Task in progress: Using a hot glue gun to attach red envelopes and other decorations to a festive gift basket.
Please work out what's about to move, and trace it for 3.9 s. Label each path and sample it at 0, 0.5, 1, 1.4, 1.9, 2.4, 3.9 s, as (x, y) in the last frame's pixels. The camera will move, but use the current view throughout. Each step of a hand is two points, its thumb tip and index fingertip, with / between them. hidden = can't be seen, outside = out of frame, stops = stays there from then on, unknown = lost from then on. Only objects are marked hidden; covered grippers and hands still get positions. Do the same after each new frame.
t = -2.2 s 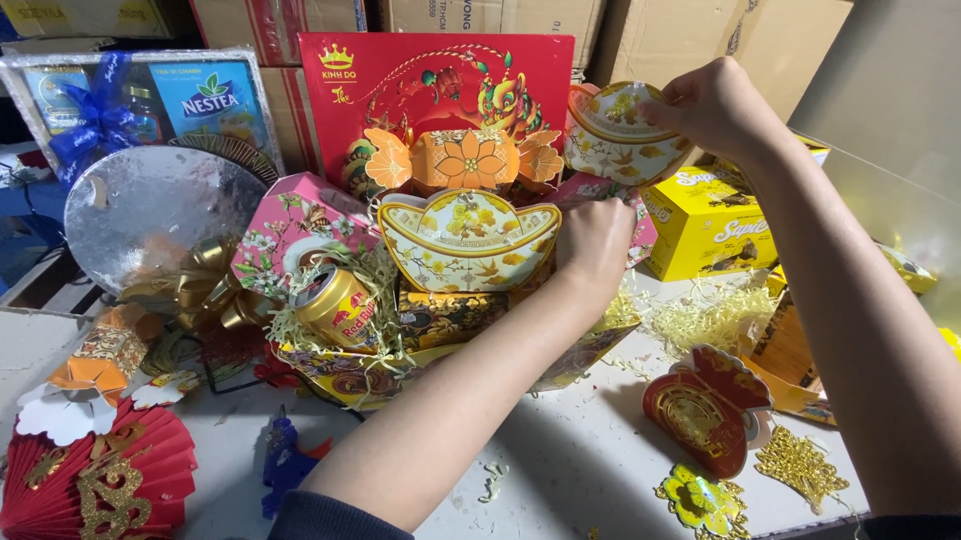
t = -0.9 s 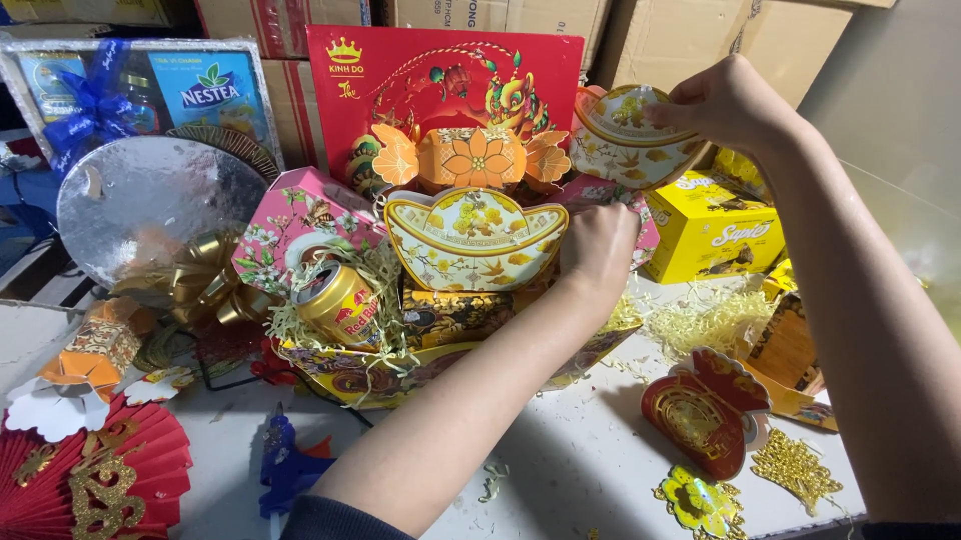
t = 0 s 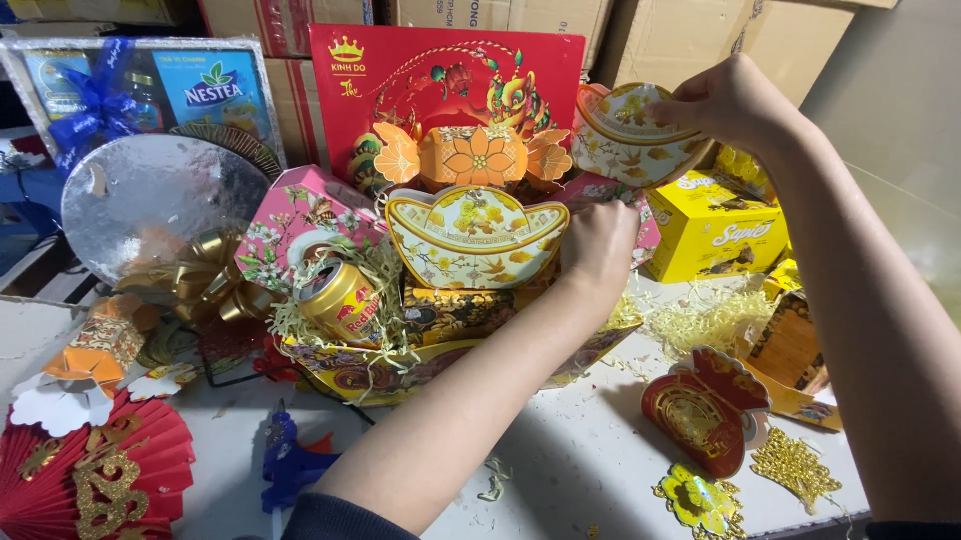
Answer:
right hand: (651, 113)/(671, 126) (655, 92)/(703, 125) (660, 106)/(675, 106) (660, 109)/(676, 112) (660, 113)/(678, 117) (663, 112)/(679, 120) (645, 128)/(678, 123)

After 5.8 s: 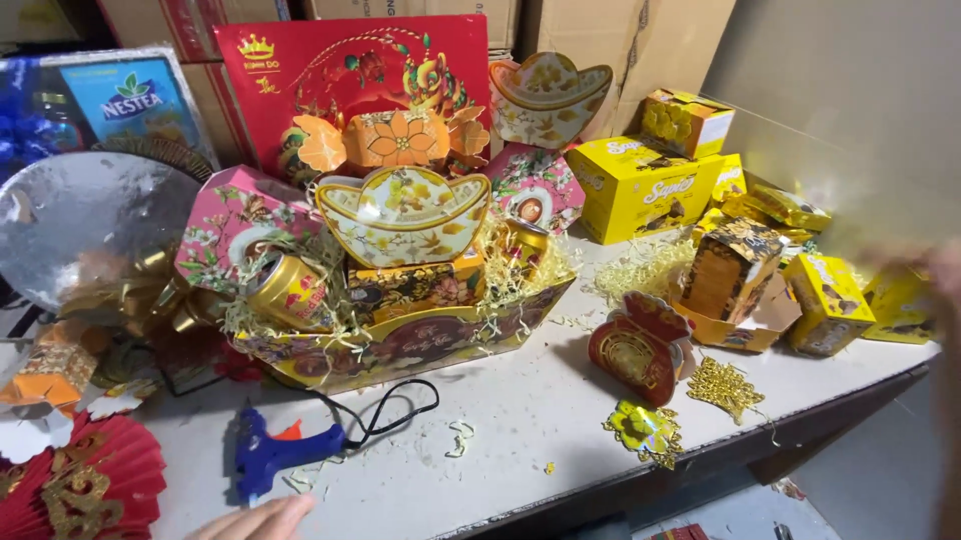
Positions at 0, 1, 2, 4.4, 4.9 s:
red and orange money-bag-shaped box: (640, 348) (629, 344) (347, 500) (347, 353) (414, 343)
right hand: (876, 256)/(824, 258) (640, 387)/(671, 351) outside (375, 402)/(384, 405) (464, 376)/(441, 364)

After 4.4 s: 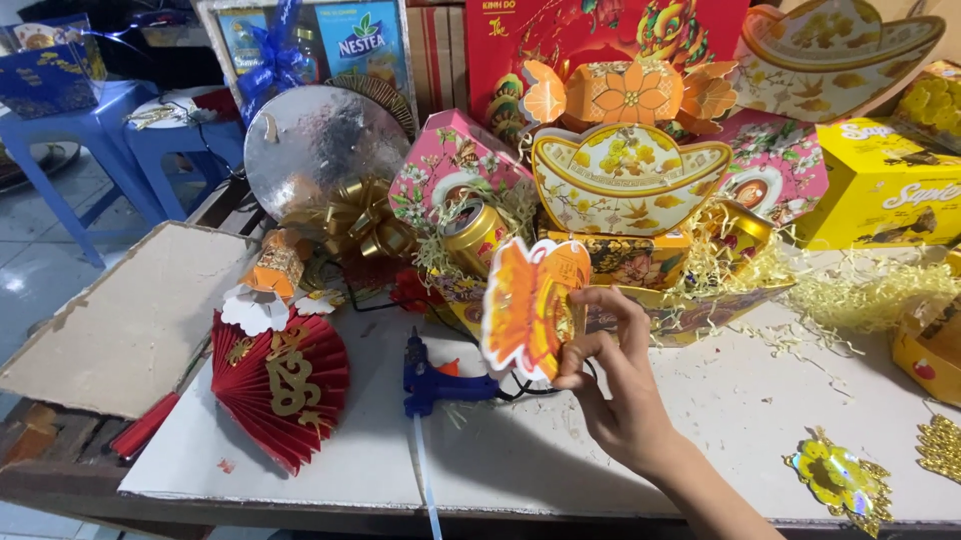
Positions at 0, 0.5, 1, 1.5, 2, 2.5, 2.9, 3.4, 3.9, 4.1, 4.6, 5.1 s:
red and orange money-bag-shaped box: (538, 310) (599, 315) (561, 331) (539, 400) (735, 444) (795, 366) (795, 366) (795, 366) (896, 349) (790, 373) (517, 405) (182, 12)
right hand: (562, 366)/(567, 370) (652, 363)/(624, 343) (634, 401)/(613, 401) (569, 471)/(609, 417) (805, 469)/(822, 457) (887, 400)/(916, 399) outside (894, 339)/(936, 310) outside (872, 361)/(889, 351) (706, 385)/(676, 365) (772, 402)/(741, 391)

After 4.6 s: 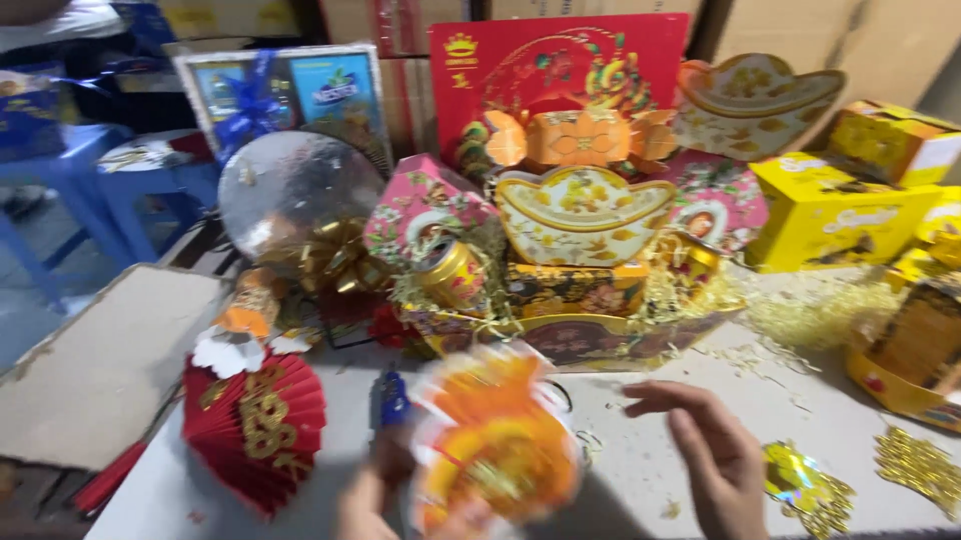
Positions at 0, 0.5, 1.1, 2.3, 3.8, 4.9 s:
red and orange money-bag-shaped box: (493, 442) (159, 80) (360, 98) (369, 105) (380, 107) (382, 105)
left hand: (471, 491)/(439, 439) (193, 142)/(121, 89) (375, 130)/(329, 125) (394, 150)/(343, 133) (408, 153)/(352, 142) (411, 153)/(354, 138)
right hand: (670, 413)/(642, 395) (734, 426)/(706, 417) (710, 425)/(686, 416) stops

